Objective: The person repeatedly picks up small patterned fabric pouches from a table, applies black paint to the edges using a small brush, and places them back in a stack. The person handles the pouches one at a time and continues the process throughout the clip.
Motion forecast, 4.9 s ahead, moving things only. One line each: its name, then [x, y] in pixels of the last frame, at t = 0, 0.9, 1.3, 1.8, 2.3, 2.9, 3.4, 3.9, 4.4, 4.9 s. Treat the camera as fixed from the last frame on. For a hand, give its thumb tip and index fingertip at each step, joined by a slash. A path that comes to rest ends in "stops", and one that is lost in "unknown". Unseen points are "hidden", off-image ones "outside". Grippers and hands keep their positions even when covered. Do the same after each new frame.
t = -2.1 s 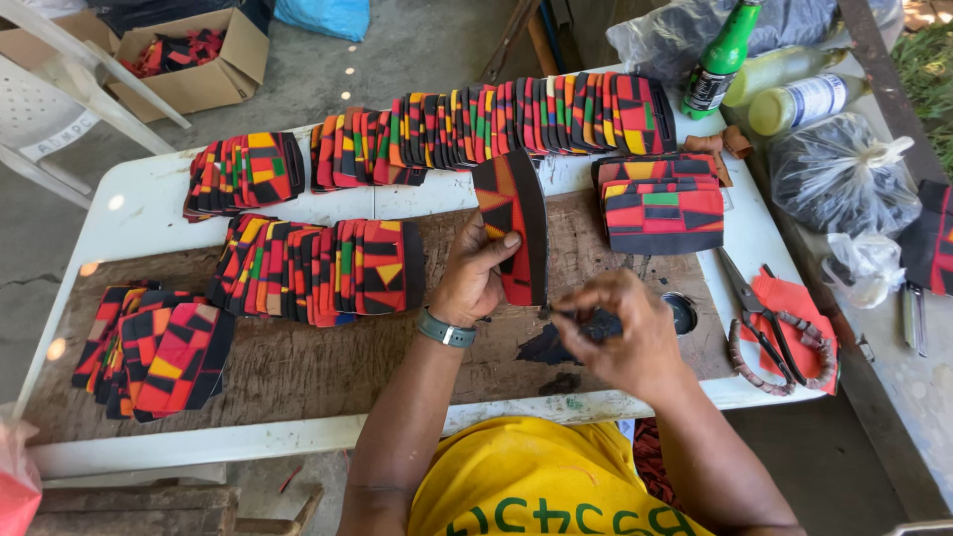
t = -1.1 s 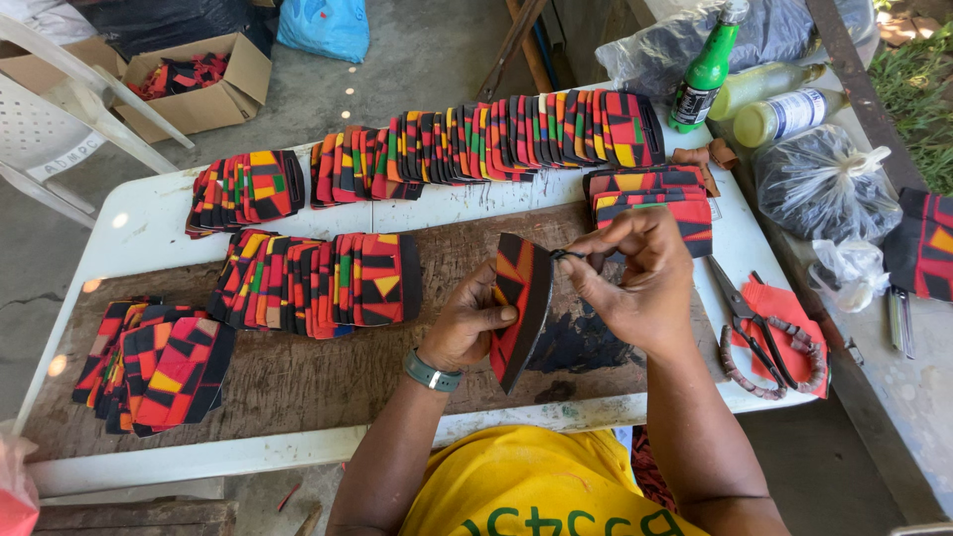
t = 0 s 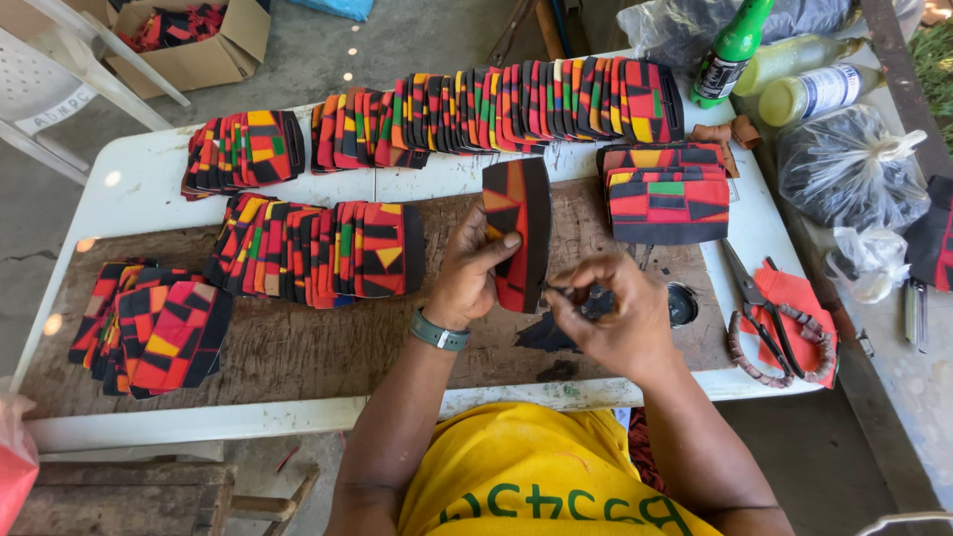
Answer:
patterned fabric pouch with orange triangles: [520, 231] [511, 231] [508, 226] [522, 248] [535, 280] [531, 239] [520, 225] [537, 261] [541, 288] [419, 229]
small black paint brush: [552, 289] [545, 295] [539, 326] [550, 303] [570, 276] [562, 261] [564, 334] [565, 304] [579, 277] [620, 258]
left hand: [517, 240]/[510, 194] [510, 239]/[503, 205] [508, 236]/[501, 201] [518, 257]/[514, 213] [531, 285]/[535, 237] [525, 242]/[521, 206] [517, 232]/[511, 195] [531, 263]/[529, 223] [534, 293]/[542, 255] [421, 240]/[382, 184]
right hand: [555, 292]/[586, 282] [552, 305]/[579, 295] [541, 330]/[571, 315] [552, 309]/[591, 296] [575, 287]/[618, 269] [568, 269]/[609, 252] [569, 343]/[608, 331] [567, 315]/[609, 309] [582, 289]/[630, 284] [628, 271]/[668, 260]

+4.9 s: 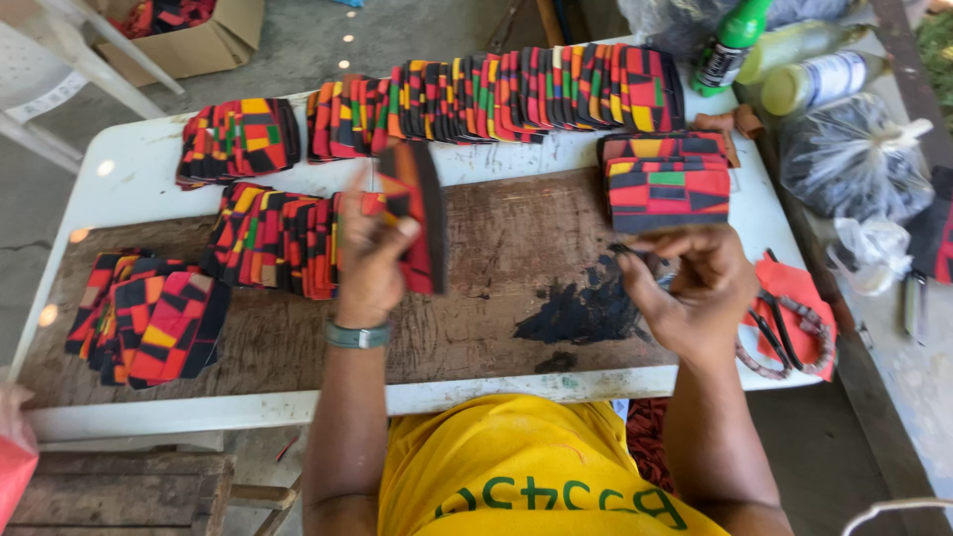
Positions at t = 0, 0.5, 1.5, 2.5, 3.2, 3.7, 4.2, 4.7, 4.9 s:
patterned fabric pouch with orange triangles: [414, 217] [387, 242] [395, 241] stops
patterned fabric pouch with green patch: [669, 195] [669, 195] [717, 167] [546, 200] [515, 208] [529, 256] [512, 227] [512, 211] [505, 208]
small black paint brush: [619, 247] [652, 269] hidden [582, 222] [549, 290] [568, 252] [557, 231] [550, 236] [545, 239]
left hand: [417, 229]/[376, 171] [397, 254]/[369, 211] [658, 195]/[639, 175] [537, 225]/[541, 187] [514, 223]/[516, 182] [517, 264]/[530, 214] [509, 244]/[511, 198] [514, 226]/[514, 184] [511, 223]/[510, 186]
right hand: [628, 260]/[668, 249] [658, 278]/[701, 266] [676, 273]/[681, 232] [585, 229]/[639, 186] [556, 302]/[601, 282] [570, 263]/[619, 237] [566, 237]/[611, 210] [558, 248]/[604, 227] [554, 251]/[600, 234]

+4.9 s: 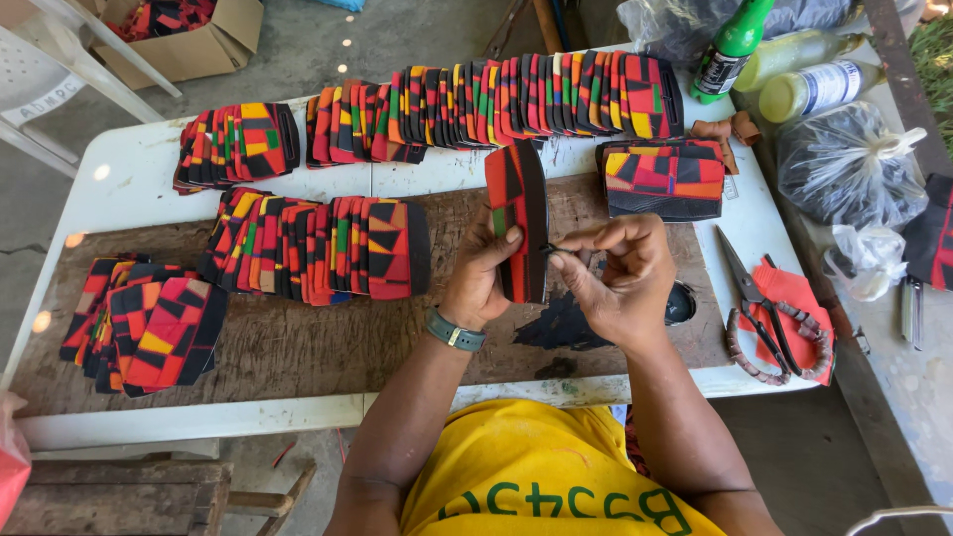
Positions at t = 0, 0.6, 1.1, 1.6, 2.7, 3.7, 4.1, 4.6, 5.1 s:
patterned fabric pouch with green patch: [518, 220] [529, 246] [536, 281] [531, 284] [517, 280] [513, 238] [510, 222] [511, 225] [528, 249]
small black paint brush: [551, 249] [562, 282] [583, 223] [577, 232] [560, 238] [550, 242] [546, 266] [552, 322] [557, 309]
left hand: [516, 233]/[515, 196] [526, 256]/[529, 216] [527, 290]/[540, 236] [523, 295]/[533, 238] [508, 290]/[521, 244] [509, 251]/[512, 211] [506, 235]/[510, 209] [510, 238]/[513, 207] [525, 261]/[528, 216]
right hand: [560, 261]/[606, 244] [567, 295]/[612, 284] [590, 232]/[639, 219] [585, 234]/[635, 214] [567, 241]/[608, 228] [550, 251]/[593, 238] [547, 271]/[586, 266] [560, 334]/[600, 324] [558, 318]/[605, 316]

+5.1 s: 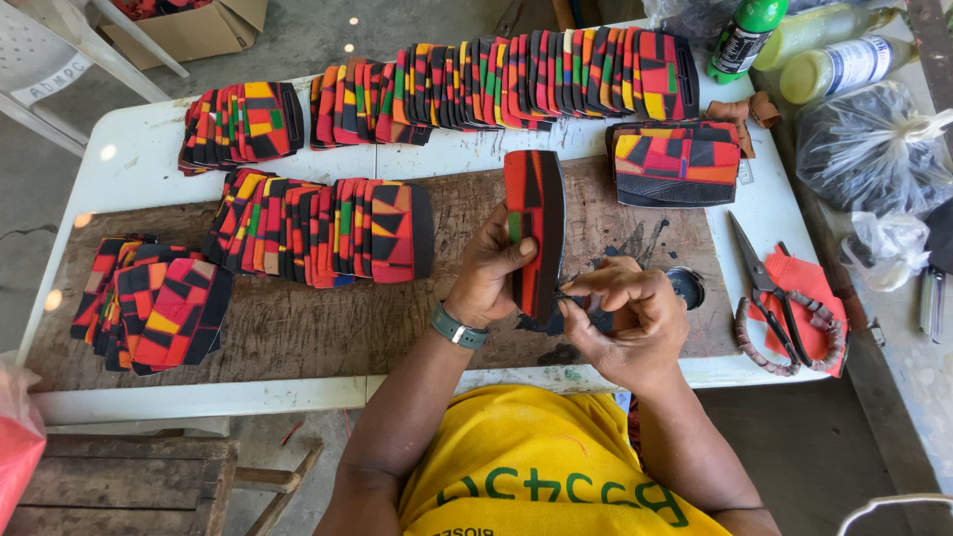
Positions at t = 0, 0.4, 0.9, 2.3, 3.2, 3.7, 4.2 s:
patterned fabric pouch with green patch: [535, 232] [540, 256] [538, 283] [403, 234] stops
patterned fabric pouch with red and yellow blocks: [675, 167] [675, 167] [675, 167] [675, 167] [705, 148] [595, 160] [541, 204]
small black paint brush: [563, 295] [571, 285] [585, 257] [674, 266] hidden hidden [601, 206]
left hand: [532, 245]/[536, 198] [535, 270]/[547, 216] [525, 300]/[549, 244] [428, 241]/[391, 196] [674, 183]/[676, 143] [552, 203]/[551, 175] [548, 218]/[553, 181]
right hand: [564, 305]/[612, 303] [572, 294]/[623, 294] [590, 265]/[644, 260] [680, 276]/[731, 273] [681, 273]/[682, 243] [692, 286]/[699, 250] [608, 216]/[663, 177]

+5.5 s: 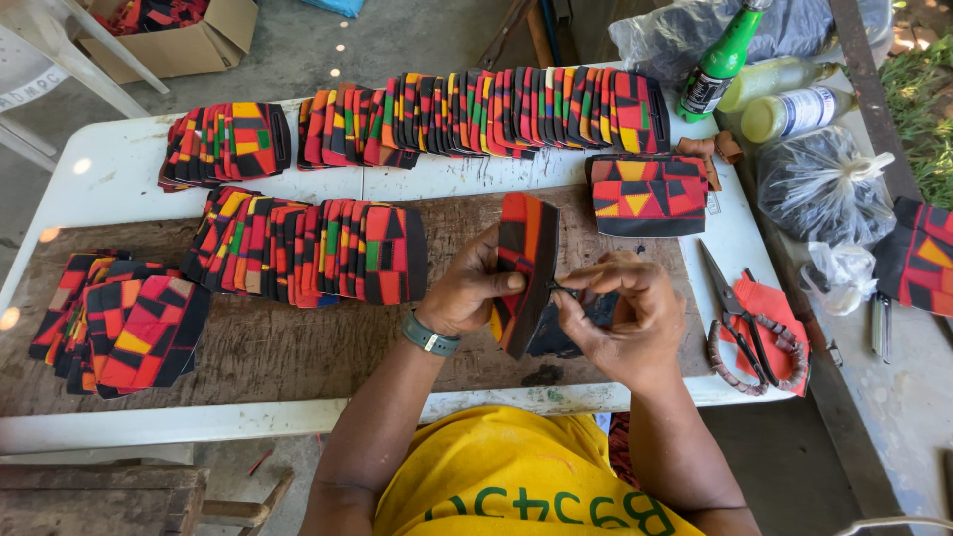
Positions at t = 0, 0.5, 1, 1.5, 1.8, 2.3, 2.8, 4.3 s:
patterned fabric pouch with red and yellow blocks: [524, 271] [512, 292] [508, 284] [499, 229] [502, 229] [505, 240] [516, 278] [500, 253]
small black paint brush: [558, 287] [565, 271] [548, 259] [528, 317] [531, 297] [530, 323] [554, 279] [523, 319]
left hand: [519, 279]/[536, 234] [506, 304]/[527, 256] [504, 293]/[521, 247] [503, 238]/[507, 199] [504, 237]/[508, 197] [507, 248]/[512, 211] [515, 287]/[528, 242] [500, 262]/[504, 223]
right hand: [559, 297]/[604, 284] [574, 278]/[617, 263] [552, 270]/[594, 253] [533, 322]/[564, 313] [536, 299]/[570, 302] [538, 336]/[578, 323] [558, 290]/[604, 282] [527, 322]/[560, 320]

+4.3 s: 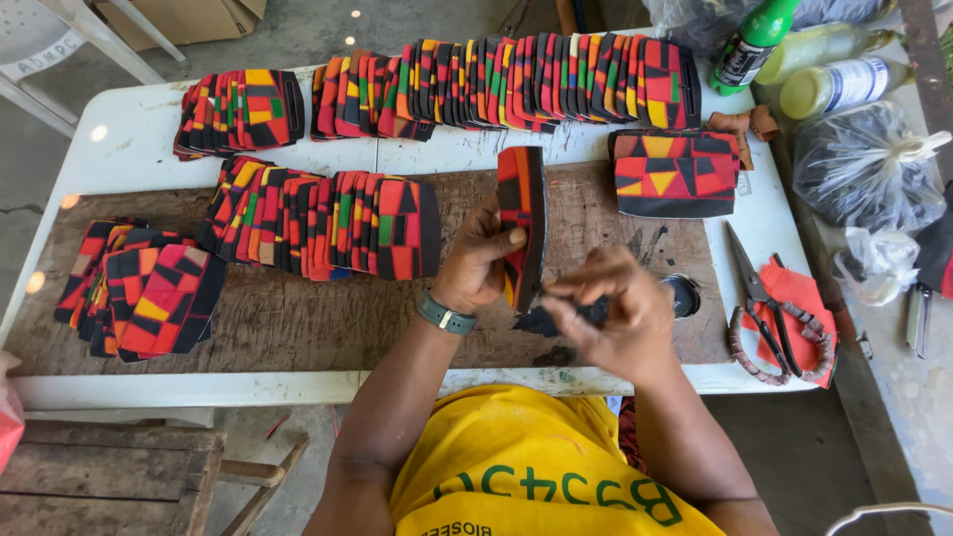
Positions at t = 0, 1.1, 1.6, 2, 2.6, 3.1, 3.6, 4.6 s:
patterned fabric pouch with red and yellow blocks: [523, 225] [534, 250] [537, 278] [525, 261] [517, 275] [402, 215] [415, 227] [424, 229]
patterned fabric pouch with yellow triangles: [675, 176] [675, 176] [675, 176] [675, 176] [675, 176] [675, 176] [675, 176] [700, 155]
small black paint brush: [542, 295] [564, 281] [589, 222] [555, 282] [598, 213] [634, 264] [631, 267] [707, 271]
left hand: [520, 236]/[525, 195] [530, 256]/[541, 214] [531, 286]/[550, 242] [522, 265]/[535, 231] [511, 284]/[526, 236] [403, 219]/[376, 178] [424, 229]/[398, 193] [676, 192]/[673, 146]
right hand: [546, 298]/[581, 297] [561, 287]/[608, 287] [600, 227]/[644, 234] [562, 293]/[599, 287] [604, 221]/[652, 200] [639, 271]/[677, 249] [635, 275]/[673, 255] [709, 277]/[731, 256]

